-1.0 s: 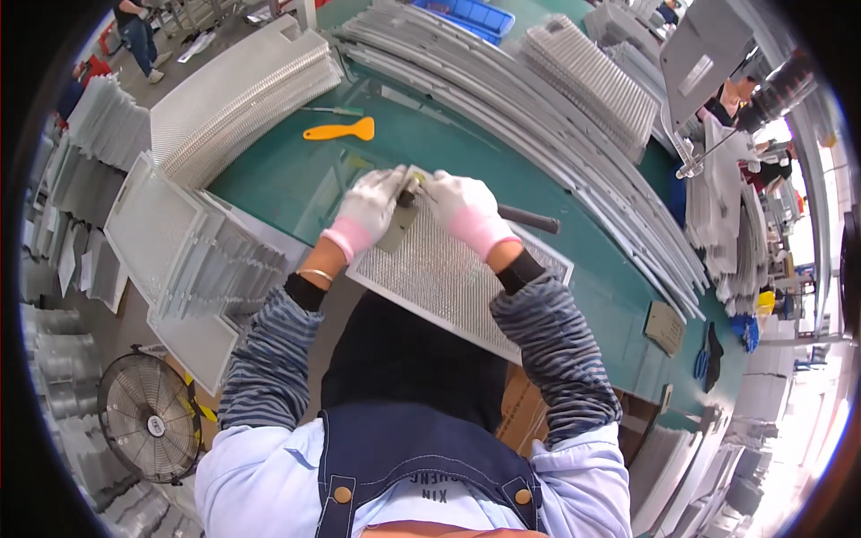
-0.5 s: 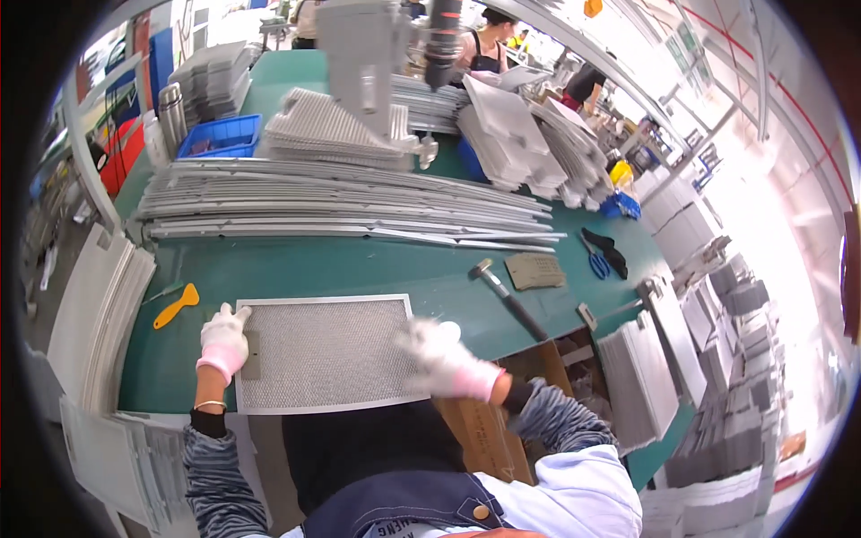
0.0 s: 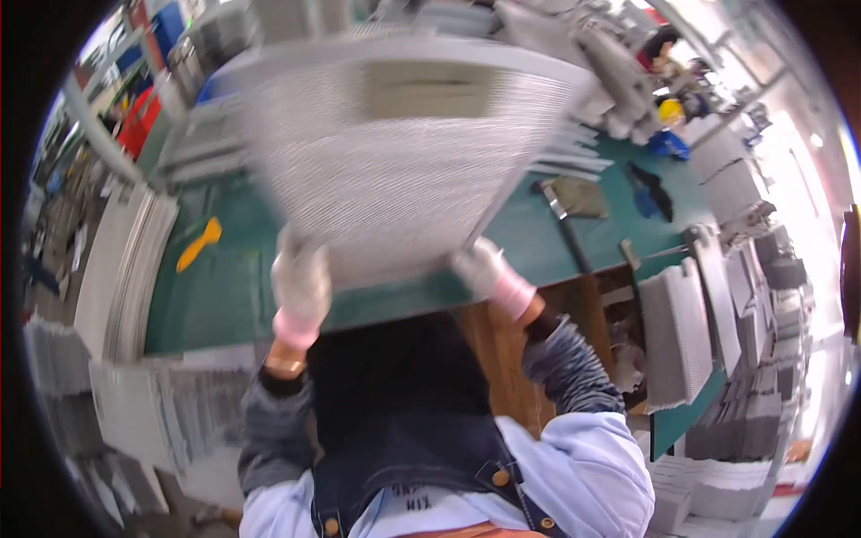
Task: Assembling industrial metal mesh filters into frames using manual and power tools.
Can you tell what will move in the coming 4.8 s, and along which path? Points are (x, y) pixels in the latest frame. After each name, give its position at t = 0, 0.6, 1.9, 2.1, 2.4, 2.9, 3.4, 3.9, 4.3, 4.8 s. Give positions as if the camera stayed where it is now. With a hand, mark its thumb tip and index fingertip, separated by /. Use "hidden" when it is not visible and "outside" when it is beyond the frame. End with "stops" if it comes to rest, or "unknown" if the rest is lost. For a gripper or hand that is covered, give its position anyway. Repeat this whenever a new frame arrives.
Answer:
framed metal mesh filter: (397, 175) (473, 217) (356, 247) (335, 280) (345, 281) (332, 291) (310, 290) stops
orange plastic scraper: (200, 243) (200, 243) (200, 243) (200, 243) (200, 243) (253, 229) (348, 345) (383, 344) (360, 325) (362, 321)
left hand: (320, 251)/(319, 223) (358, 273)/(350, 257) (331, 309)/(325, 278) (355, 344)/(350, 320) (201, 268)/(191, 257) (243, 261)/(240, 249) (352, 376)/(353, 350) (377, 369)/(376, 342) (360, 350)/(367, 326) (363, 346)/(367, 322)
right hand: (444, 265)/(439, 249) (445, 274)/(440, 259) (512, 227)/(514, 218) (522, 226)/(530, 211) (430, 247)/(419, 217) (423, 313)/(416, 284) (350, 201)/(341, 192) (325, 205)/(319, 193) stops

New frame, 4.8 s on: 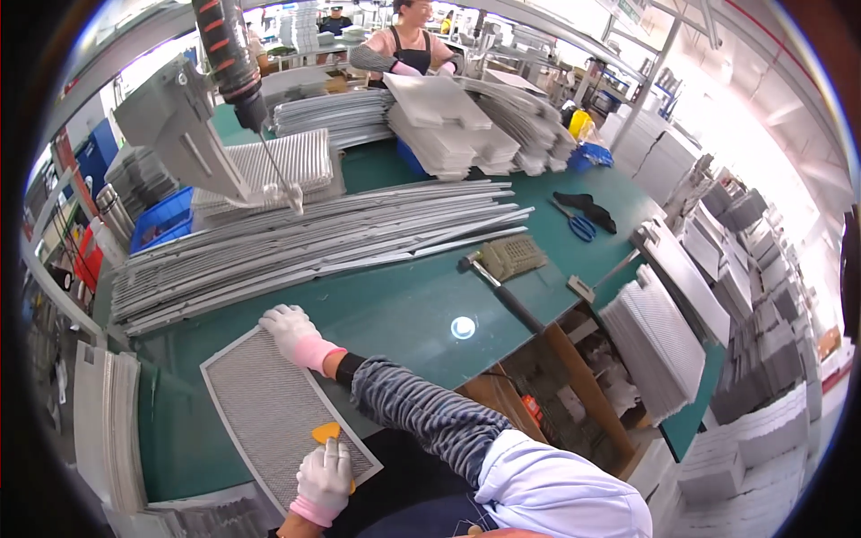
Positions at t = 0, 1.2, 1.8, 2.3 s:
orange plastic scraper: (331, 444) (275, 354) (266, 345) (261, 353)
left hand: (341, 465)/(337, 444) (276, 369)/(278, 347) (266, 357)/(270, 337) (267, 363)/(268, 346)

